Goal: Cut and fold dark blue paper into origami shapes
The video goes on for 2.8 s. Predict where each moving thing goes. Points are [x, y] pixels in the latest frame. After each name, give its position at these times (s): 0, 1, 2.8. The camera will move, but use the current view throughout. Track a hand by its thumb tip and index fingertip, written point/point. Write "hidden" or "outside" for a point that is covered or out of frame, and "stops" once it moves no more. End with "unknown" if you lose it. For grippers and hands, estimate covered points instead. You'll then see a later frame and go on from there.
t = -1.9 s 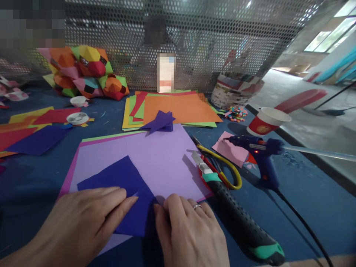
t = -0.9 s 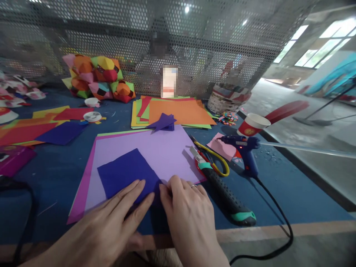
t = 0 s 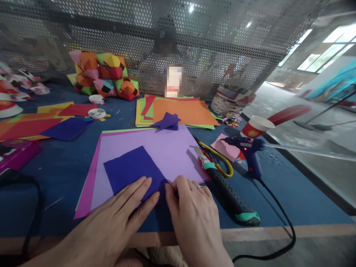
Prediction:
left hand: [145, 264]/[160, 197] [138, 250]/[155, 208] [140, 229]/[157, 209]
right hand: [173, 182]/[173, 195] [172, 192]/[181, 204] [189, 195]/[185, 199]

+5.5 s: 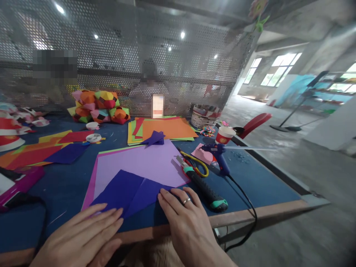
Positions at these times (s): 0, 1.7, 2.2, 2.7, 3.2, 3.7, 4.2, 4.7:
dark blue paper sheet being folded: [129, 194] [141, 185] [141, 185] [141, 185] [143, 184] [139, 202] stops
black and green utility knife: [201, 185] [201, 185] [201, 185] [201, 185] [196, 176] [182, 186] [167, 167] [165, 171]
left hand: [109, 239]/[127, 223] [145, 116]/[153, 115] [147, 111]/[155, 110] [154, 120]/[153, 122] [150, 202]/[166, 188] [146, 209]/[164, 196] [145, 211]/[165, 197] [143, 210]/[161, 199]

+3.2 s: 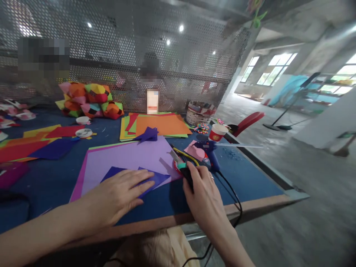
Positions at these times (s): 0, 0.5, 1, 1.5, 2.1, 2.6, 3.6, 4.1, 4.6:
dark blue paper sheet being folded: [133, 180] [129, 197] [128, 197] [128, 197] [127, 202] [126, 201] [118, 178] [98, 111] [89, 105]
black and green utility knife: [186, 172] [172, 182] [160, 164] [187, 174] stops
red and yellow scissors: [185, 156] [185, 156] [185, 156] [183, 157] [167, 166] [176, 172] [173, 180] [154, 143] [153, 144]
left hand: [139, 197]/[156, 184] [135, 204]/[153, 192] [134, 206]/[154, 193] [132, 205]/[151, 195] [130, 208]/[149, 198] [128, 210]/[150, 196] unknown
right hand: [187, 177]/[185, 162] [167, 163]/[164, 165] [161, 167]/[157, 156] [186, 163]/[185, 153] [155, 162]/[162, 164] [166, 161]/[176, 173] [160, 185]/[169, 173] [129, 144]/[149, 134] [134, 144]/[149, 137]

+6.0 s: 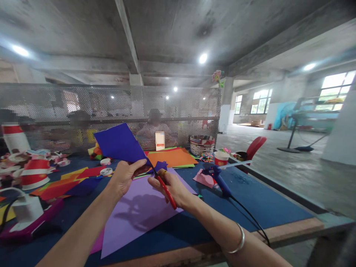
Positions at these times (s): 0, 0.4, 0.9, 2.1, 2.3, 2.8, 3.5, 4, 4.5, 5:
dark blue paper sheet being folded: [120, 144] [120, 144] hidden [130, 148] [130, 149] [130, 149] [130, 149] [130, 150] [130, 151] [134, 152]

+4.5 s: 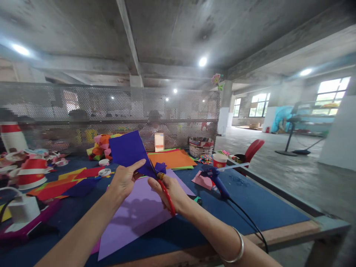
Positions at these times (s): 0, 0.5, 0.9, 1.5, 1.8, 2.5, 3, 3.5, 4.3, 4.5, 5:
dark blue paper sheet being folded: [130, 151] [133, 153] [133, 152] [133, 153] [134, 154] [131, 155] [128, 154] [123, 153] [146, 171] [139, 181] [137, 224]
red and yellow scissors: [162, 185] [164, 183] [164, 184] [164, 184] [164, 184] [171, 176] [180, 181] [189, 237] [200, 189] stops
left hand: [148, 160]/[141, 158] [149, 162]/[145, 160] [151, 162]/[145, 161] [150, 163]/[146, 162] [150, 162]/[146, 161] [143, 157]/[143, 157] [138, 155]/[137, 155] [139, 157]/[135, 153] [165, 183]/[159, 180] [144, 187]/[142, 184] [135, 219]/[152, 217]
right hand: [145, 179]/[158, 189] [148, 176]/[156, 187] [150, 175]/[158, 189] [148, 176]/[157, 188] [147, 178]/[158, 189] [160, 166]/[165, 179] [176, 194]/[177, 179] [188, 241]/[179, 224] [161, 195]/[165, 205] [159, 202]/[166, 212] [163, 207]/[158, 207]

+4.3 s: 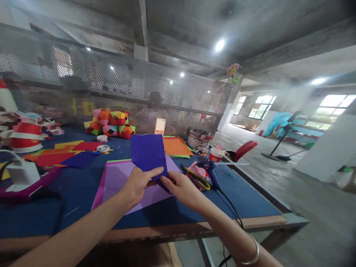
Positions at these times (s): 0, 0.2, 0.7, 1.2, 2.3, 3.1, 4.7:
dark blue paper sheet being folded: [149, 154] [141, 163] [136, 199] [136, 193] [134, 192] [125, 200] [127, 198]
red and yellow scissors: [196, 177] [196, 177] [196, 177] [196, 177] [169, 176] [144, 182] [145, 182]
left hand: [167, 168]/[161, 165] [146, 169]/[143, 166] [134, 195]/[150, 196] [143, 201]/[154, 197] [144, 198]/[152, 193] [138, 190]/[145, 193] [137, 191]/[144, 195]
right hand: [161, 178]/[163, 187] [157, 184]/[163, 193] [160, 188]/[155, 187] [159, 182]/[155, 181] [174, 180]/[171, 170] [133, 171]/[138, 192] [131, 174]/[142, 193]

